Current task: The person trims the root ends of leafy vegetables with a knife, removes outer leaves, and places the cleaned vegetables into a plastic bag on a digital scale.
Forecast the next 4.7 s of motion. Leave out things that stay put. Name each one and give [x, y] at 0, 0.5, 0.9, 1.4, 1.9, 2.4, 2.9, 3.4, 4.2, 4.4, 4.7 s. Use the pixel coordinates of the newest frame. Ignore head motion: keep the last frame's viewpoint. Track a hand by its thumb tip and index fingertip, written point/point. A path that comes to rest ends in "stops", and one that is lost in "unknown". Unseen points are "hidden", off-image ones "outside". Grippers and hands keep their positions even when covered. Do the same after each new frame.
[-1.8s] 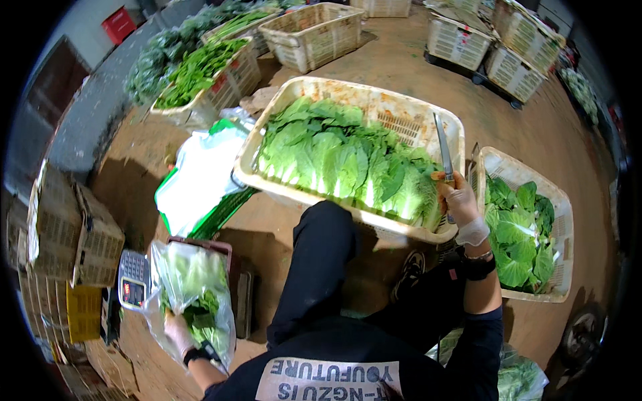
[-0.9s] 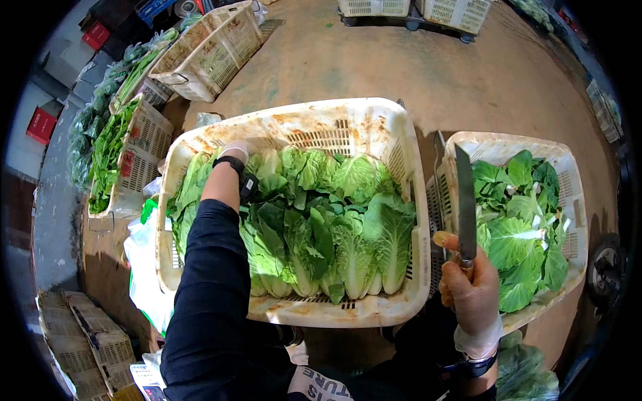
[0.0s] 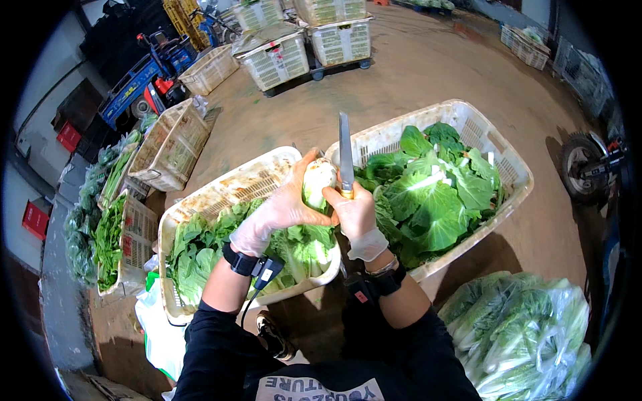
knife with yellow handle: [345, 162] [351, 143] [339, 149] [354, 142] [392, 130] [369, 173] [432, 169] [415, 173] [161, 356] outside outside
napa cabbage head: [317, 198] [322, 219] [325, 224] [341, 207] [338, 186] [353, 194] [346, 188] [237, 250] outside outside outside
loose outer cabbage leaves: hidden hidden [352, 235] [368, 222] [431, 196] [472, 174] [472, 174] hidden hidden hidden hidden
left hand: [329, 220]/[315, 153] [315, 175]/[320, 149] [343, 205]/[343, 163] [341, 179]/[356, 148] [353, 197]/[364, 166] [378, 195]/[375, 167] [362, 195]/[360, 159] [181, 239]/[189, 226] outside outside outside
right hand: [326, 190]/[331, 177] [336, 186]/[336, 172] [345, 182]/[346, 172] [363, 179]/[367, 151] [413, 147]/[410, 131] [391, 187]/[399, 184] [431, 194]/[439, 195] [406, 190]/[415, 186] [185, 373]/[169, 357] outside outside

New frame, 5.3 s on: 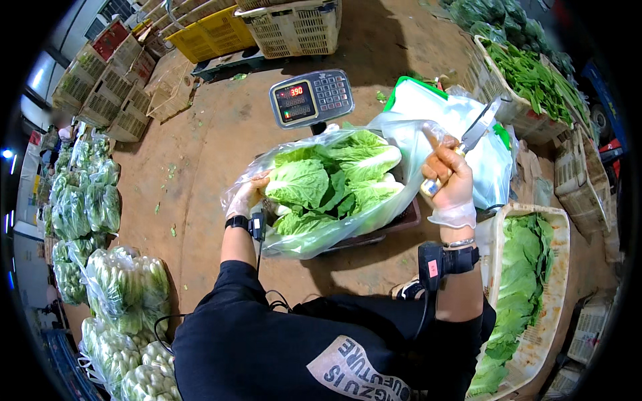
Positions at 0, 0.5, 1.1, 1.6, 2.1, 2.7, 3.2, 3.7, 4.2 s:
knife with yellow handle: [471, 137] [480, 155] [461, 177] [551, 359] outside [527, 400] outside outside hidden
napa cabbage head: [297, 183] [301, 173] [319, 160] [437, 280] hidden hidden hidden hidden hidden
napa cabbage head: hidden hidden hidden hidden [528, 254] [564, 345] outside outside outside
clear plastic bag of cabbages: [329, 188] [333, 192] [341, 188] [386, 200] stops
left hand: [268, 176]/[275, 169] [264, 165]/[264, 167] [316, 173]/[314, 158] [458, 274]/[436, 268] [548, 255]/[547, 241] [559, 344]/[576, 342] outside outside outside
right hand: [443, 152]/[448, 146] [447, 176]/[449, 170] [441, 195]/[438, 192] [536, 356]/[536, 350] outside [517, 399]/[523, 393] outside outside unknown

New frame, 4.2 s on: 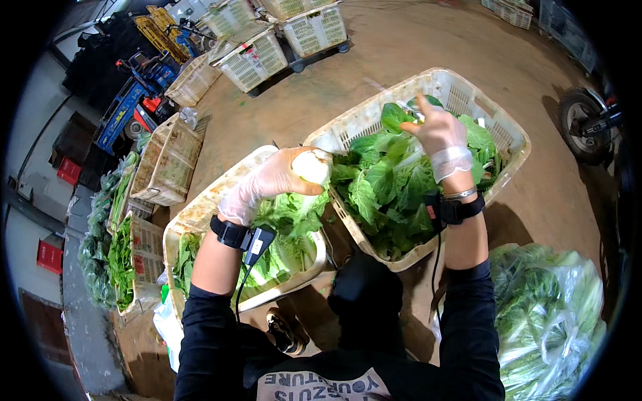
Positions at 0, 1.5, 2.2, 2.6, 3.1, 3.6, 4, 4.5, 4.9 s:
knife with yellow handle: [413, 112] [372, 88] [289, 160] [252, 200] [238, 237] [252, 223] [255, 219] [268, 227] [254, 232]
napa cabbage head: [303, 190] [305, 199] [287, 244] [269, 294] outside outside outside outside outside
left hand: [321, 194]/[328, 165] [299, 158]/[308, 154] [270, 203]/[275, 189] [253, 273]/[244, 251] outside outside outside outside outside
right hand: [398, 127]/[409, 107] [368, 128]/[385, 101] [280, 190]/[283, 187] [263, 236]/[261, 223] [243, 254]/[245, 248] [252, 234]/[256, 236] [258, 231]/[262, 233] [270, 236]/[278, 237] [260, 242]/[267, 244]

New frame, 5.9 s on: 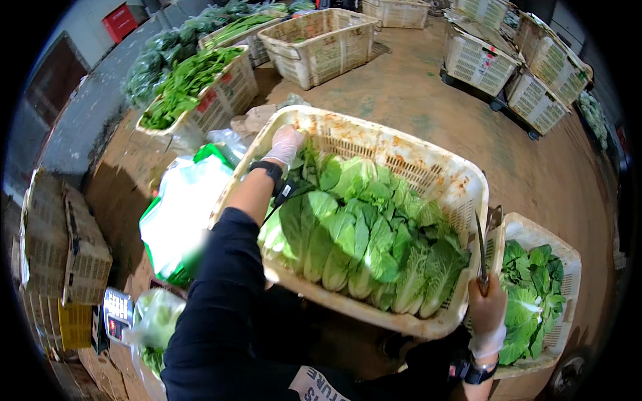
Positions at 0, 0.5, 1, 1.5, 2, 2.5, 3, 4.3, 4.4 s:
knife with yellow handle: [483, 258] [470, 267] [519, 272] [556, 311] [593, 295] [552, 305] [565, 308] [570, 316] [568, 310]
napa cabbage head: [301, 163] [305, 140] [492, 271] [530, 319] [553, 299] [543, 321] [539, 321] [512, 321] [499, 319]
left hand: [306, 135]/[294, 134] [313, 133]/[296, 103] [484, 282]/[518, 224] [528, 329]/[559, 277] [548, 311]/[571, 278] [543, 331]/[557, 310] [540, 332]/[559, 300] [530, 308]/[533, 278] [514, 288]/[516, 267]
right hand: [473, 281]/[478, 285] [462, 289]/[467, 284] [514, 298]/[526, 296] [543, 324]/[555, 303] [583, 311]/[595, 306] [547, 323]/[551, 325] [547, 328]/[551, 308] [551, 320]/[549, 311] [547, 316]/[545, 309]

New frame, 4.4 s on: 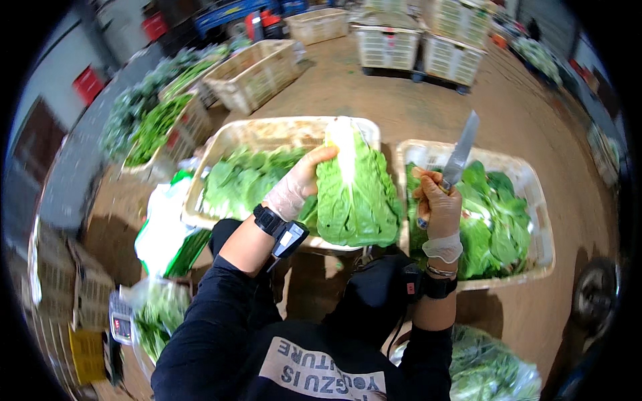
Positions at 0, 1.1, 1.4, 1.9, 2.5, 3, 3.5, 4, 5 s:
knife with yellow handle: [454, 164] [358, 161] [176, 242] [131, 253] [127, 248] [139, 247] [334, 155] [398, 175] [388, 156]
napa cabbage head: [354, 185] [163, 352] [151, 354] [157, 312] [173, 311] [167, 307] hidden hidden hidden
small napa cabbage head: hidden hidden hidden hidden hidden hidden hidden [299, 169] [342, 164]
clear plastic bag of cabbages: [159, 319] [159, 319] [159, 319] [176, 330] [183, 330] [186, 337] stops
left hand: [335, 150]/[356, 148] [156, 375]/[153, 364] [135, 348]/[131, 335] [152, 290]/[150, 273] [184, 308]/[166, 298] [172, 304]/[158, 298] [157, 260]/[178, 253] [302, 148]/[295, 150] [362, 150]/[365, 146]
right hand: [424, 176]/[420, 173] [347, 181]/[350, 184] [175, 258]/[172, 237] [136, 273]/[136, 272] [134, 271]/[134, 271] [147, 266]/[150, 260] [324, 177]/[326, 179] [382, 195]/[387, 195] [381, 174]/[386, 174]

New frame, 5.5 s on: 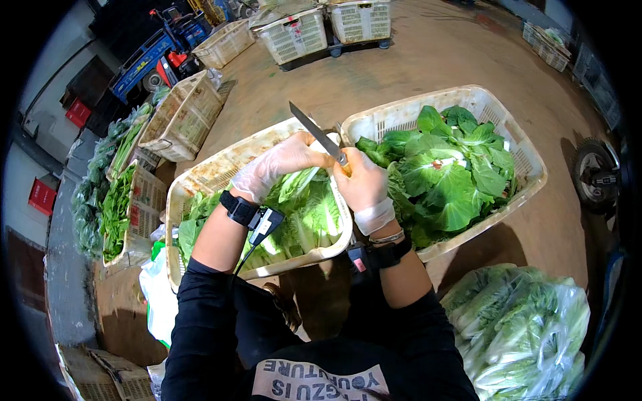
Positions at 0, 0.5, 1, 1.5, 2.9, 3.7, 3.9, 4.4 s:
knife with yellow handle: [322, 138] [408, 127] [371, 124] [432, 121] [296, 166] [324, 165] [335, 169] [326, 144]
small napa cabbage head: [306, 172] [316, 143] [328, 191] [287, 139] outside outside outside hidden
left hand: [334, 165]/[337, 151] [355, 143]/[346, 129] [344, 168]/[354, 155] [238, 128]/[243, 128] outside [185, 394]/[183, 392] [199, 340]/[194, 331] [238, 172]/[239, 176]
right hand: [336, 163]/[344, 158] [387, 141]/[386, 143] [352, 149]/[352, 143] [414, 141]/[432, 125] [294, 184]/[296, 182] [309, 176]/[313, 173] [322, 176]/[326, 171] [325, 177]/[330, 173]

